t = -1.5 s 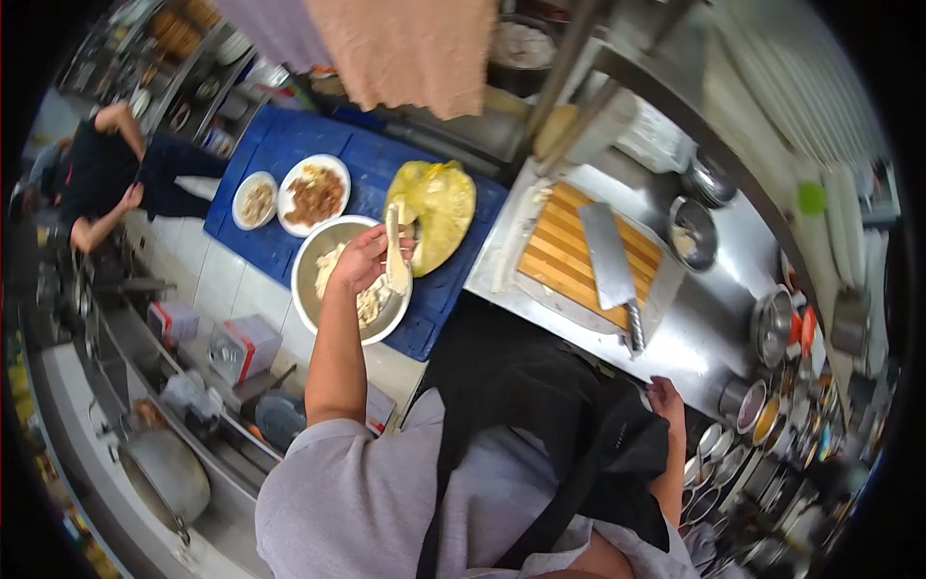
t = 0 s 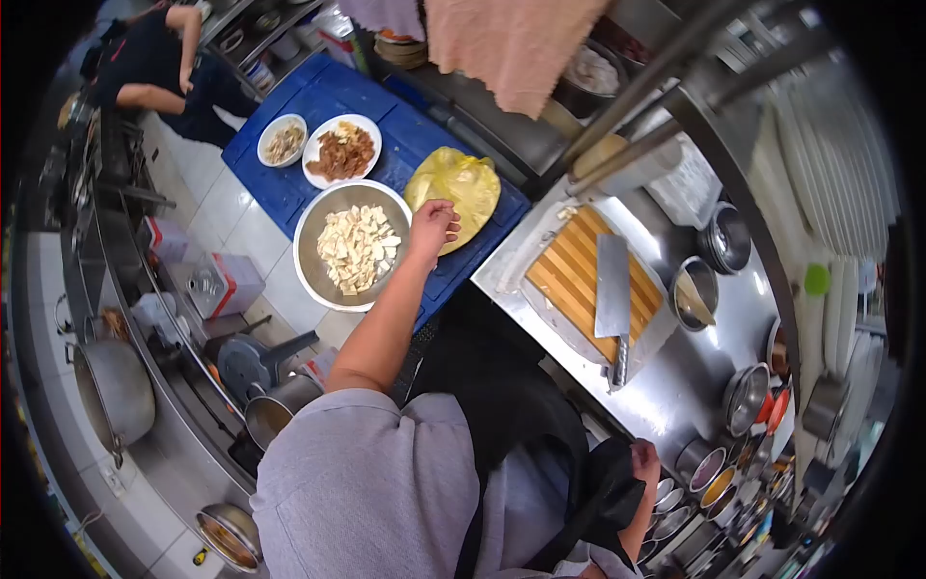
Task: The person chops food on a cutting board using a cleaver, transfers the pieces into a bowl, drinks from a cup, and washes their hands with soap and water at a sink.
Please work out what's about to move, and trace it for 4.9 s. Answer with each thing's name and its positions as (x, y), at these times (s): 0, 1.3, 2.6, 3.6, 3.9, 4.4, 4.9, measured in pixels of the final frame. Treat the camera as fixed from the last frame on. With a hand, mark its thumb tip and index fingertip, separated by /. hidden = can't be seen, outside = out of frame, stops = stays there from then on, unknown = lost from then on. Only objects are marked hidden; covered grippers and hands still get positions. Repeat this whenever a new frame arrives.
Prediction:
steel cleaver: (615, 297) (615, 297) (616, 329) (612, 339) (613, 348) (614, 337) (615, 334)
long tapered bamboo shoot strip: hidden hidden (619, 319) (750, 312) (700, 309) stops
left hand: (450, 211)/(452, 205) (422, 198)/(419, 197) (559, 298)/(552, 288) (737, 290)/(743, 286) (691, 279)/(700, 275) (651, 280)/(663, 267) (485, 275)/(488, 257)
right hand: (633, 451)/(639, 441) (620, 415)/(621, 402) (616, 396)/(627, 367) (625, 395)/(630, 386) stops

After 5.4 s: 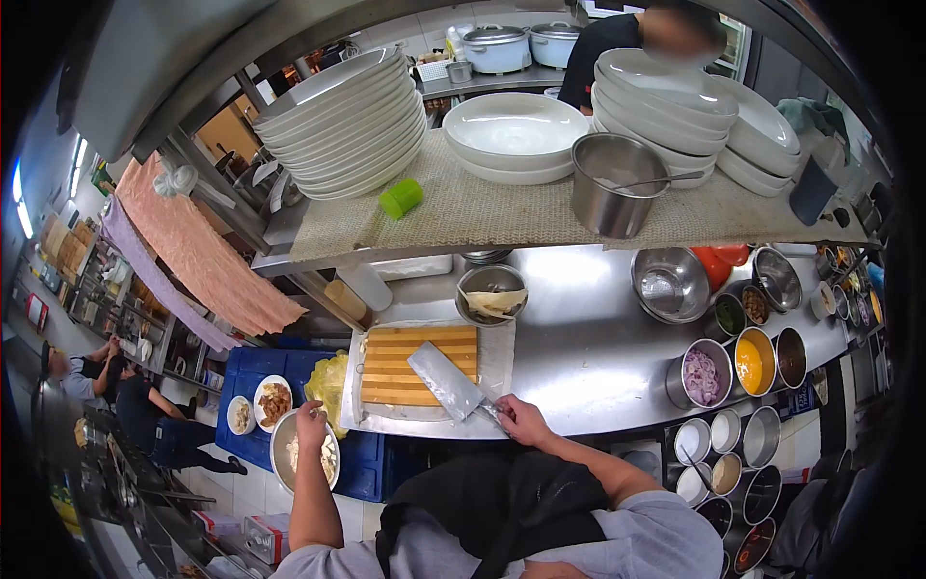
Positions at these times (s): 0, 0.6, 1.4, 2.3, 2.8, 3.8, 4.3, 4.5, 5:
steel cleaver: (450, 385) (450, 384) (451, 384) (450, 384) (450, 384) (450, 370) (431, 351) stops
left hand: (323, 415)/(320, 406) (324, 424)/(321, 415) (321, 435)/(317, 426) (336, 479)/(334, 474) (345, 471)/(343, 467) (350, 555)/(350, 554) (345, 567)/(347, 565) outside/(327, 578) outside
right hand: (498, 416)/(500, 404) (500, 415)/(502, 404) (500, 416)/(502, 406) (499, 415)/(501, 408) (500, 415)/(502, 407) (489, 410)/(480, 379) (442, 445)/(434, 428) (386, 493)/(377, 479) (303, 529)/(297, 528)

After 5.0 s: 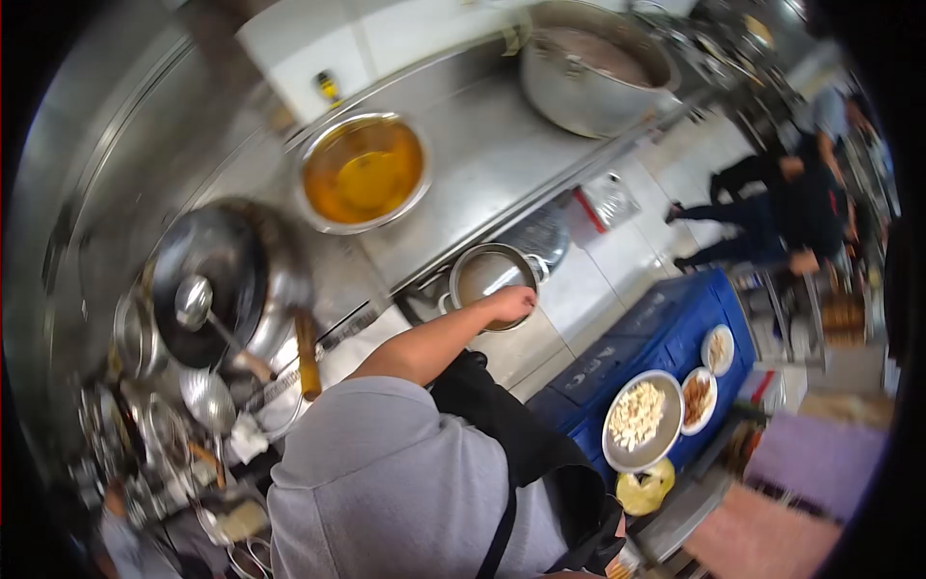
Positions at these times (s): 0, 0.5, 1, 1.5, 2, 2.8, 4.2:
left hand: (530, 309)/(534, 304) (471, 312)/(472, 307) (574, 350)/(576, 347) (639, 504)/(641, 500) (635, 522)/(639, 516) (654, 485)/(655, 475) (660, 483)/(661, 478)
right hand: (605, 501)/(612, 483) (644, 455)/(650, 438) (554, 567)/(567, 562) outside outside outside outside

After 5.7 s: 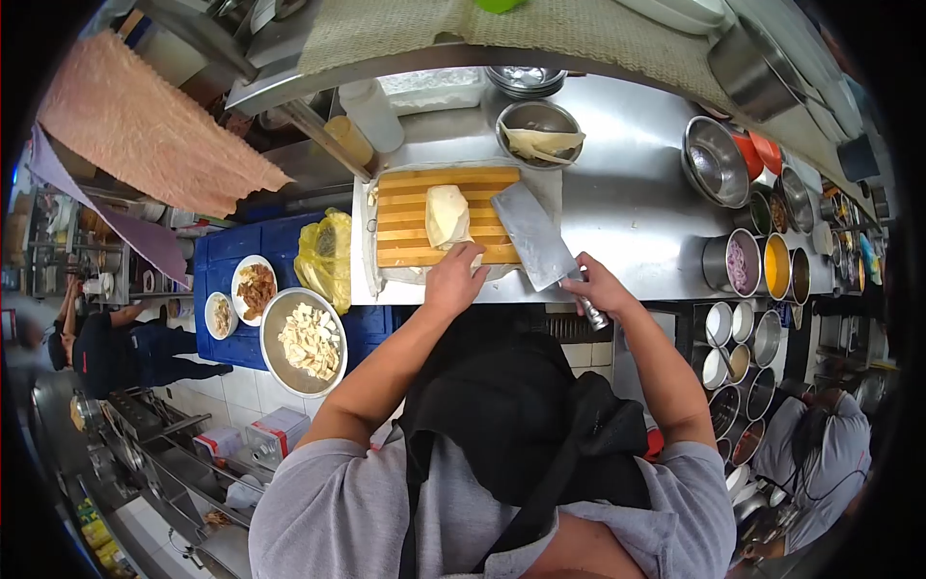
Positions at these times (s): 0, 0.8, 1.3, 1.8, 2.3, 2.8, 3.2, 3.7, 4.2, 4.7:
steel cleaver: (537, 242) (460, 229) (445, 218) (434, 202) (487, 236) (518, 265) (483, 231) (415, 211) (423, 214) (421, 201)
large pale bamboo shoot chunk: (447, 216) (422, 225) (427, 215) (423, 213) (414, 220) (422, 228) (400, 217) (396, 216) (408, 208) (412, 205)
left hand: (482, 269)/(480, 251) (408, 222)/(393, 206) (414, 208)/(399, 197) (410, 202)/(401, 196) (401, 221)/(390, 208) (420, 218)/(411, 199) (418, 232)/(394, 240) (406, 227)/(384, 218) (397, 205)/(385, 196) (396, 197)/(391, 190)
right hand: (564, 283)/(572, 273) (500, 272)/(502, 253) (488, 261)/(481, 242) (473, 244)/(466, 230) (527, 273)/(523, 261) (554, 309)/(558, 293) (516, 273)/(521, 257) (464, 262)/(458, 247) (463, 261)/(456, 249) (462, 250)/(458, 238)

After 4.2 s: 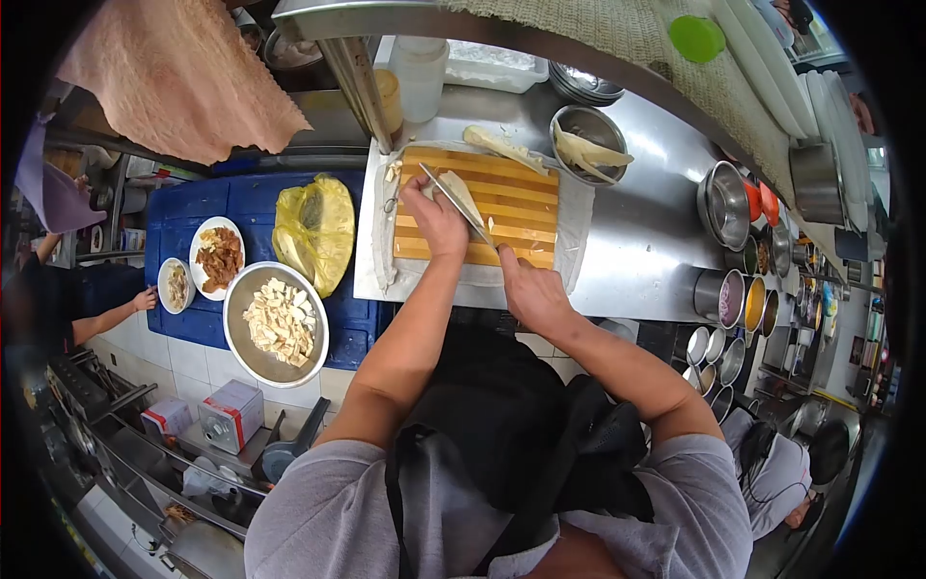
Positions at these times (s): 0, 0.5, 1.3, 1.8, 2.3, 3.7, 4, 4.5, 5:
steel cleaver: (460, 207) (461, 190) (475, 196) (480, 193) (492, 189) (508, 199) (523, 222) (557, 226) (545, 228)
large pale bamboo shoot chunk: (449, 200) (450, 197) (458, 201) (455, 194) (470, 194) (467, 221) (476, 224) (445, 197) (443, 199)
left hand: (438, 194)/(424, 180) (436, 183)/(431, 174) (446, 179)/(440, 174) (449, 173)/(445, 166) (475, 182)/(473, 171) (442, 200)/(444, 189) (481, 245)/(481, 217) (448, 247)/(439, 207) (383, 419)/(366, 410)
right hand: (514, 275)/(509, 261) (513, 261)/(511, 248) (531, 266)/(526, 250) (528, 254)/(524, 236) (534, 254)/(534, 238) (534, 238)/(537, 212) (552, 263)/(561, 243) (585, 259)/(590, 252) (594, 250)/(591, 226)

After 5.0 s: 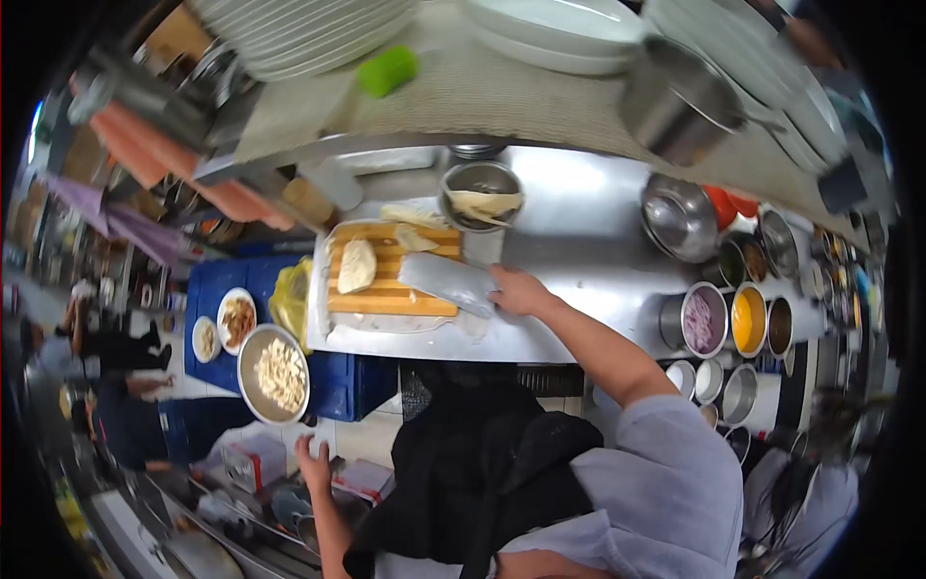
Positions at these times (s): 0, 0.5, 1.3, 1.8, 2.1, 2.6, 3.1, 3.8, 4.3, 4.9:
left hand: (323, 445)/(311, 436) (335, 508)/(326, 503) (337, 506)/(335, 495) (381, 509)/(378, 503) (356, 488)/(352, 482) (368, 503)/(365, 496) (361, 450)/(364, 451) (345, 537)/(347, 539) (307, 574)/(312, 571) (265, 576)/(266, 572)
right hand: (491, 293)/(491, 271) (526, 431)/(527, 431) (526, 531)/(520, 520) (593, 475)/(593, 478) (680, 396)/(679, 386) (670, 327)/(668, 315) (633, 425)/(633, 421) (557, 438)/(553, 435) (386, 415)/(389, 415) (302, 418)/(307, 413)

